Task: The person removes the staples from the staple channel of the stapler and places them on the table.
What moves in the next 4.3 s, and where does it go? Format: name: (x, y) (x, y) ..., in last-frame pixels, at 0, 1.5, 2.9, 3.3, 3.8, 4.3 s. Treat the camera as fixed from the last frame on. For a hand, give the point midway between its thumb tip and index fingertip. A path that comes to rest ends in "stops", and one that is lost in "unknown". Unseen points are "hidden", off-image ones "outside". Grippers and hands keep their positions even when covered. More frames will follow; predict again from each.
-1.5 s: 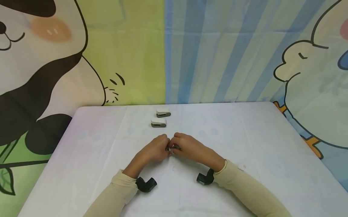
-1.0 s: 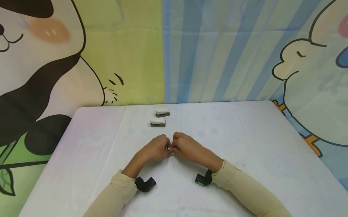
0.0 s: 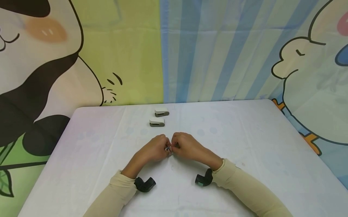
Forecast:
pink and white mini stapler: (169, 149) (171, 149) (178, 147) stops
right hand: (171, 150) (175, 148) (183, 114) (181, 110) stops

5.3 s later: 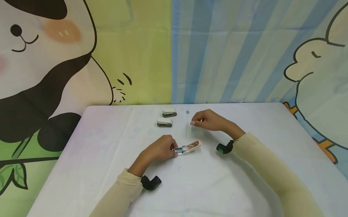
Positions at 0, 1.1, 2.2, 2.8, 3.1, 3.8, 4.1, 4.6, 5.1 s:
pink and white mini stapler: (186, 148) (195, 146) (217, 114) (218, 112) (217, 113) (218, 113) (218, 113) (222, 113) (222, 113)
left hand: (176, 153) (183, 148) (207, 116) (206, 115) (206, 115) (205, 114) (206, 113) (200, 108) (186, 104)
right hand: (190, 125) (201, 133) (222, 108) (222, 106) (223, 109) (222, 109) (220, 106) (207, 104) (185, 105)

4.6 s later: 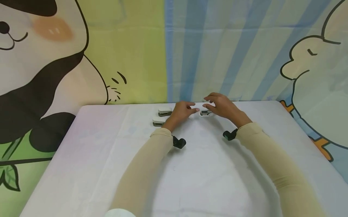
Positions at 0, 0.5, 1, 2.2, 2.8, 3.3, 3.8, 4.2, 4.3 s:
white and olive green mini stapler: (158, 123) (158, 123) (158, 123) (165, 125) (169, 129) (172, 136) stops
left hand: (196, 107) (182, 103) (161, 110) (162, 130) (167, 133) (170, 140) stops
right hand: (202, 103) (181, 104) (161, 121) (165, 125) (171, 132) (172, 139) stops

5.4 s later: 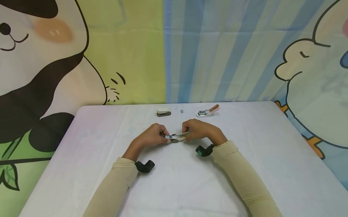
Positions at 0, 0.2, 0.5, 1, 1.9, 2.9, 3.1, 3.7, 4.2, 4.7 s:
white and olive green mini stapler: (177, 137) (177, 137) (175, 138) (170, 137) (167, 138) (166, 137) (168, 139) (177, 139) stops
small strip of silver staples: hidden hidden hidden hidden hidden hidden (169, 139) (180, 122) (181, 117) (179, 118)
right hand: (184, 138) (183, 139) (179, 134) (165, 133) (168, 140) (169, 140) (170, 139) (182, 124) (182, 117) (180, 119)

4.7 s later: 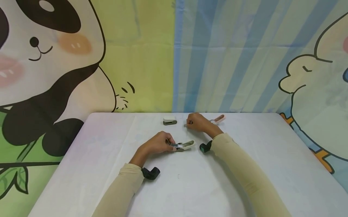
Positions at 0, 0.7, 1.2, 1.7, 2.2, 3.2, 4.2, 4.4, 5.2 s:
white and olive green mini stapler: (182, 146) (182, 146) (182, 145) (182, 145) (185, 146) (209, 137) (215, 130) (216, 130) (212, 131)
left hand: (174, 148) (173, 148) (173, 148) (174, 148) (176, 149) (201, 144) (208, 133) (208, 134) (182, 117)
right hand: (186, 127) (187, 126) (184, 134) (185, 143) (190, 146) (216, 139) (223, 130) (223, 131) (196, 119)

